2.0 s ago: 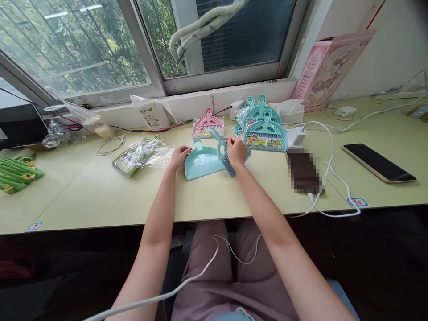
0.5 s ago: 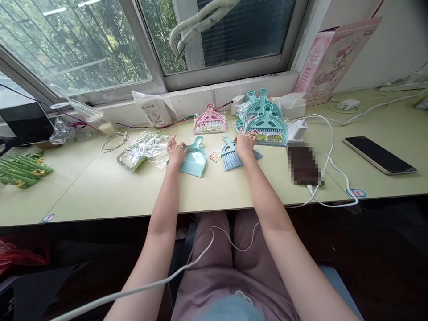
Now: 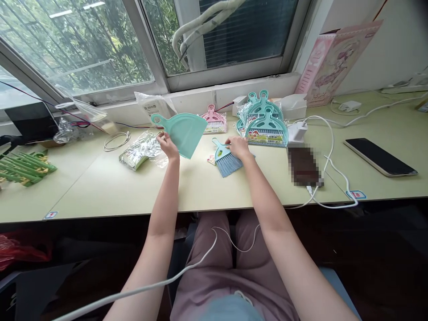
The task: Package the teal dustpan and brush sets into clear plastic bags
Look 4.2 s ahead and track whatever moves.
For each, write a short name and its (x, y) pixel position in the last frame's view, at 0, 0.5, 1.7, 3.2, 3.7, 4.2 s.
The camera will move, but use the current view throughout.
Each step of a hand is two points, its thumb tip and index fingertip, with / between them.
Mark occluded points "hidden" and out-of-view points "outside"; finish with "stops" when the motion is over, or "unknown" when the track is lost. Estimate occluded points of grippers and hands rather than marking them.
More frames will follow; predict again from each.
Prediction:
teal dustpan: (183, 133) (193, 136) (214, 145) (192, 140) (197, 141) (204, 140)
teal hand brush: (225, 158) (217, 150) (214, 147) (194, 142) (198, 143) (205, 140)
colorful paper label: (213, 160) (213, 160) (213, 160) (213, 160) (217, 161) (211, 151)
left hand: (163, 134)/(164, 132) (179, 130)/(183, 129) (209, 137)/(208, 133) (189, 142)/(184, 135) (192, 142)/(185, 136) (199, 143)/(195, 136)
right hand: (227, 147)/(225, 145) (217, 135)/(215, 132) unknown

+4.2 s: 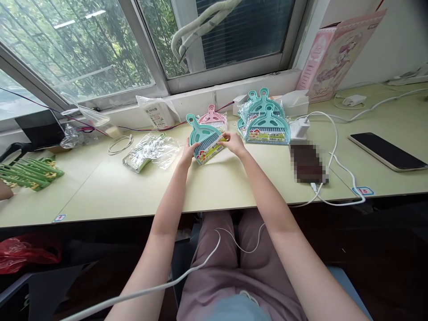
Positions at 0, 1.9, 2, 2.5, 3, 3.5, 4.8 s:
teal dustpan: (205, 140) (209, 142) (209, 143) (204, 139) (209, 137) (208, 134) (214, 137)
teal hand brush: (206, 140) (209, 141) (209, 141) (205, 139) (209, 136) (208, 132) (214, 136)
colorful paper label: (211, 151) (212, 151) (213, 152) (210, 147) (214, 143) (214, 141) (220, 144)
left hand: (201, 143)/(196, 137) (208, 150)/(204, 136) (208, 150)/(203, 137) (204, 146)/(197, 136) (207, 144)/(200, 133) (206, 143)/(199, 132) (203, 137)/(202, 132)
right hand: (215, 144)/(218, 139) (220, 144)/(222, 142) (221, 144)/(222, 142) (223, 138)/(234, 132) (218, 143)/(218, 141) (218, 140)/(218, 140) (220, 141)/(224, 139)

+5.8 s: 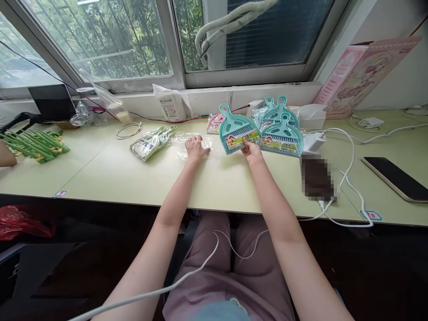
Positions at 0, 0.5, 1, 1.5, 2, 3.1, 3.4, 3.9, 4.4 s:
teal dustpan: (238, 132) (235, 133) (233, 135) (227, 142) (225, 144) (229, 133) (231, 131) (240, 128) (241, 127)
teal hand brush: (238, 130) (235, 132) (233, 134) (226, 140) (225, 142) (230, 131) (231, 129) (240, 126) (241, 126)
colorful paper label: (242, 139) (239, 141) (239, 141) (233, 146) (233, 147) (236, 140) (237, 138) (243, 137) (245, 137)
clear plastic bag: (190, 145) (191, 144) (183, 143) (189, 139) (188, 138) (220, 119) (222, 116) (232, 118) (235, 118)
left hand: (208, 148)/(203, 143) (203, 148)/(204, 144) (186, 148)/(189, 145) (190, 137)/(190, 141) (189, 136)/(191, 140) (220, 142)/(223, 132) (204, 129)/(205, 127) (222, 141)/(224, 151) (223, 143)/(223, 149)
right hand: (242, 138)/(247, 138) (240, 139)/(245, 138) (239, 139)/(243, 139) (233, 142)/(237, 140) (231, 144)/(236, 140) (233, 138)/(238, 138) (235, 135)/(240, 136) (244, 137)/(249, 137) (244, 137)/(249, 136)

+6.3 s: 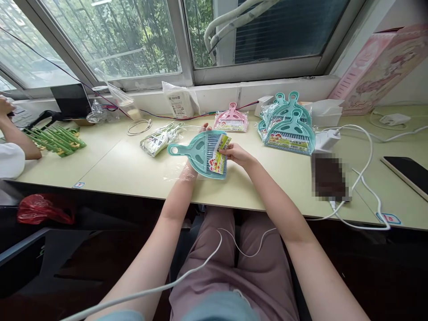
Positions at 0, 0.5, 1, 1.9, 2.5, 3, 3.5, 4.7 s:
teal dustpan: (205, 153) (204, 152) (222, 132) (248, 125) (252, 120) (241, 124) stops
teal hand brush: (205, 152) (204, 150) (223, 130) (248, 124) (252, 119) (241, 123) stops
colorful paper label: (219, 153) (217, 153) (230, 139) (250, 134) (253, 131) (244, 133) (241, 137) (243, 134)
clear plastic bag: (196, 153) (196, 148) (220, 124) (246, 118) (250, 116) (240, 120) stops
right hand: (217, 152)/(217, 149) (214, 151)/(216, 148) (229, 136)/(234, 136) (250, 134)/(255, 132) (253, 133)/(257, 132) (243, 136)/(249, 132) (252, 132)/(249, 131) (249, 132)/(250, 131)

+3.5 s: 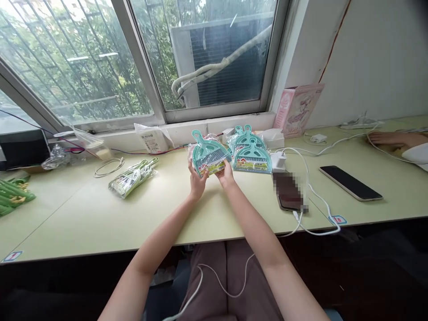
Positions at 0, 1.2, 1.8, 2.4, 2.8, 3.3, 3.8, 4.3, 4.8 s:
teal dustpan: (209, 155) (209, 155) (208, 155) (212, 157) (219, 156) (217, 152) (209, 154) (208, 158) (208, 158)
teal hand brush: (209, 154) (209, 154) (208, 155) (212, 156) (218, 155) (217, 151) (209, 154) stops
colorful paper label: (213, 166) (214, 164) (213, 163) (217, 164) (222, 162) (221, 158) (213, 162) stops
clear plastic bag: (209, 152) (208, 152) (207, 153) (211, 155) (218, 154) (216, 150) (208, 153) (207, 156) (208, 156)
right hand: (222, 160)/(220, 160) (219, 161)/(220, 160) (212, 165)/(216, 161) (214, 166)/(218, 161) (220, 164)/(225, 160) (219, 163)/(222, 158) (211, 166)/(215, 159) (214, 166)/(216, 163) (216, 166)/(217, 163)

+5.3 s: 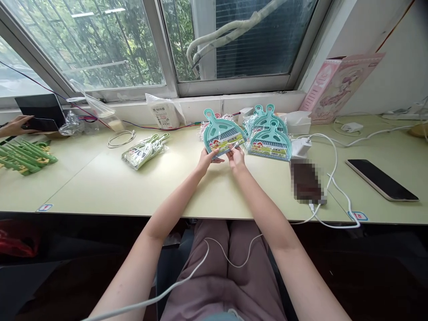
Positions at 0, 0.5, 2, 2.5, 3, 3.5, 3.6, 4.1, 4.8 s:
left hand: (221, 148)/(217, 145) (219, 148)/(217, 145) (212, 144)/(209, 142) (219, 150)/(213, 144) (218, 149)/(212, 143) (219, 149)/(212, 144) (219, 149)/(212, 143) stops

